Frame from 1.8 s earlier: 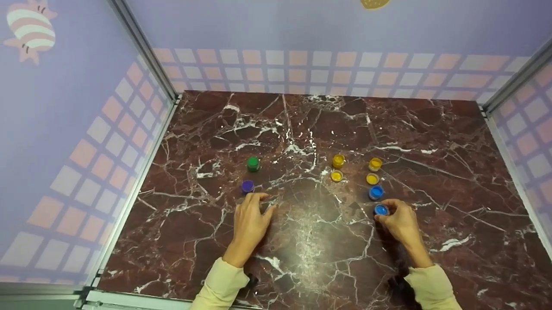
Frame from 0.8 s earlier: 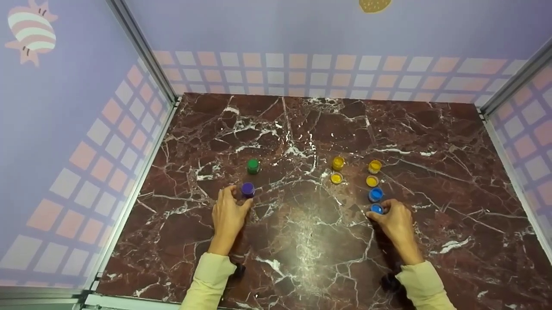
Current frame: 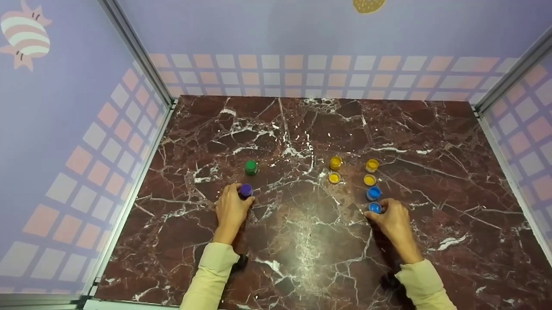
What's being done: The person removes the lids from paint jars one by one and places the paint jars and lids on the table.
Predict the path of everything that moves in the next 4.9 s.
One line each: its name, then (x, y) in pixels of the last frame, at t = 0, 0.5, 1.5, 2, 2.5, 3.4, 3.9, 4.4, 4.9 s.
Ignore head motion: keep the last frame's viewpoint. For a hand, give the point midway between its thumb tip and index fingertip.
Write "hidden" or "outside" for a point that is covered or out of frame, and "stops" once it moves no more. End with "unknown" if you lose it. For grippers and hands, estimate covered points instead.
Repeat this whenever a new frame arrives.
purple paint jar: (246, 192) (245, 192) (260, 200) (273, 205) (285, 211) (304, 220) (313, 224) (320, 228) (323, 230)
purple paint jar lid: (245, 189) (245, 189) (262, 198) (274, 204) (287, 210) (306, 218) (315, 222) (322, 227) (324, 228)
left hand: (245, 187) (245, 188) (261, 196) (273, 203) (285, 209) (302, 217) (312, 222) (318, 226) (320, 228)
right hand: (370, 206) (374, 207) (372, 204) (366, 207) (359, 210) (344, 214) (337, 216) (329, 218) (323, 220)

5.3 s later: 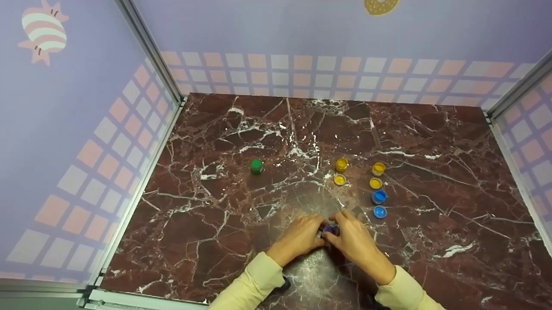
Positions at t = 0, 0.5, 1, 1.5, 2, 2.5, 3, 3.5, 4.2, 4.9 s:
right hand: (324, 224) (324, 227) (324, 228) (323, 229) (321, 231) (326, 235) (326, 226) (328, 222) (324, 230) (322, 230)

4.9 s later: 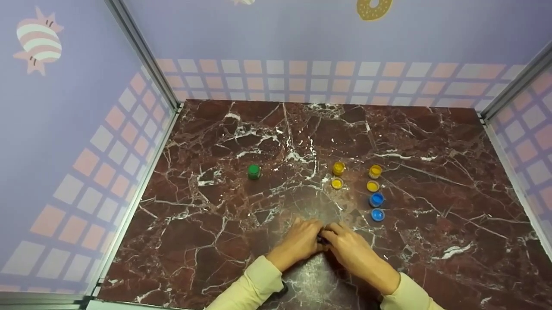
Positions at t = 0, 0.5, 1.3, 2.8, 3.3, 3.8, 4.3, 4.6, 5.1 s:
right hand: (321, 235) (324, 240) (331, 219) (320, 235) (319, 235) (320, 239) (332, 217) (323, 228) (323, 234)

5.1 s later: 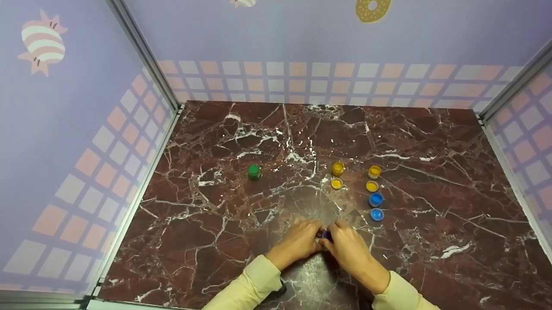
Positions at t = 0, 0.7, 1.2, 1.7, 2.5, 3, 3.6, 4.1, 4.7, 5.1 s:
purple paint jar: (324, 235) (322, 237) (322, 239) (324, 239) (327, 239) (328, 237) (331, 223) (335, 210) (337, 200) (339, 199)
purple paint jar lid: (327, 234) (324, 236) (324, 238) (326, 239) (345, 235) (352, 230) (358, 231) (358, 230) (359, 229) (361, 226)
left hand: (321, 236) (322, 237) (321, 237) (322, 237) (323, 238) (324, 236) (328, 220) (331, 208) (333, 199) (334, 198)
right hand: (323, 234) (320, 235) (319, 237) (323, 237) (339, 233) (349, 226) (357, 227) stops

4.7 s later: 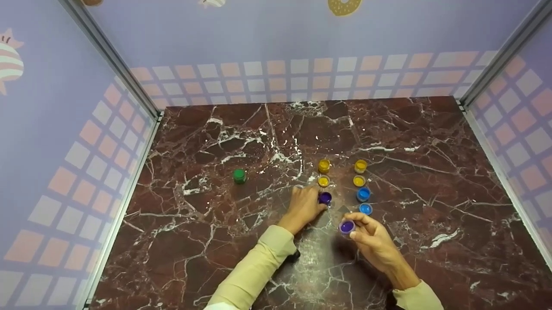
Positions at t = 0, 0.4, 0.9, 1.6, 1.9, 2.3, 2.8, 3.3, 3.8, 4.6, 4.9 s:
purple paint jar lid: (347, 226) (348, 224) (348, 222) (343, 226) (341, 226) (341, 219) (332, 215) (329, 211) stops
left hand: (321, 198) (322, 196) (323, 194) (320, 195) (316, 193) (310, 197) (299, 197) (279, 195) (256, 191) (233, 183) (232, 179)
right hand: (346, 224) (347, 222) (346, 219) (338, 221) (336, 221) (335, 217) (327, 213) (324, 209) (328, 210) (322, 210) (322, 210)

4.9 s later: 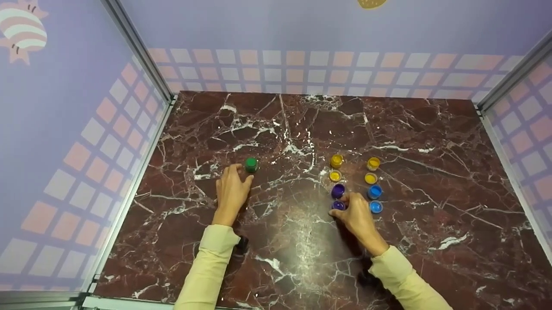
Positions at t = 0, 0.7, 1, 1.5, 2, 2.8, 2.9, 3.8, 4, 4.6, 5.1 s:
green paint jar: (250, 164) (251, 164) (251, 164) (251, 164) (251, 163) (252, 167) (254, 169) (266, 188) (269, 192) (284, 205) (298, 216)
left hand: (244, 167) (247, 161) (249, 160) (251, 159) (250, 159) (252, 163) (253, 164) (267, 185) (270, 189) (285, 204) (299, 214)

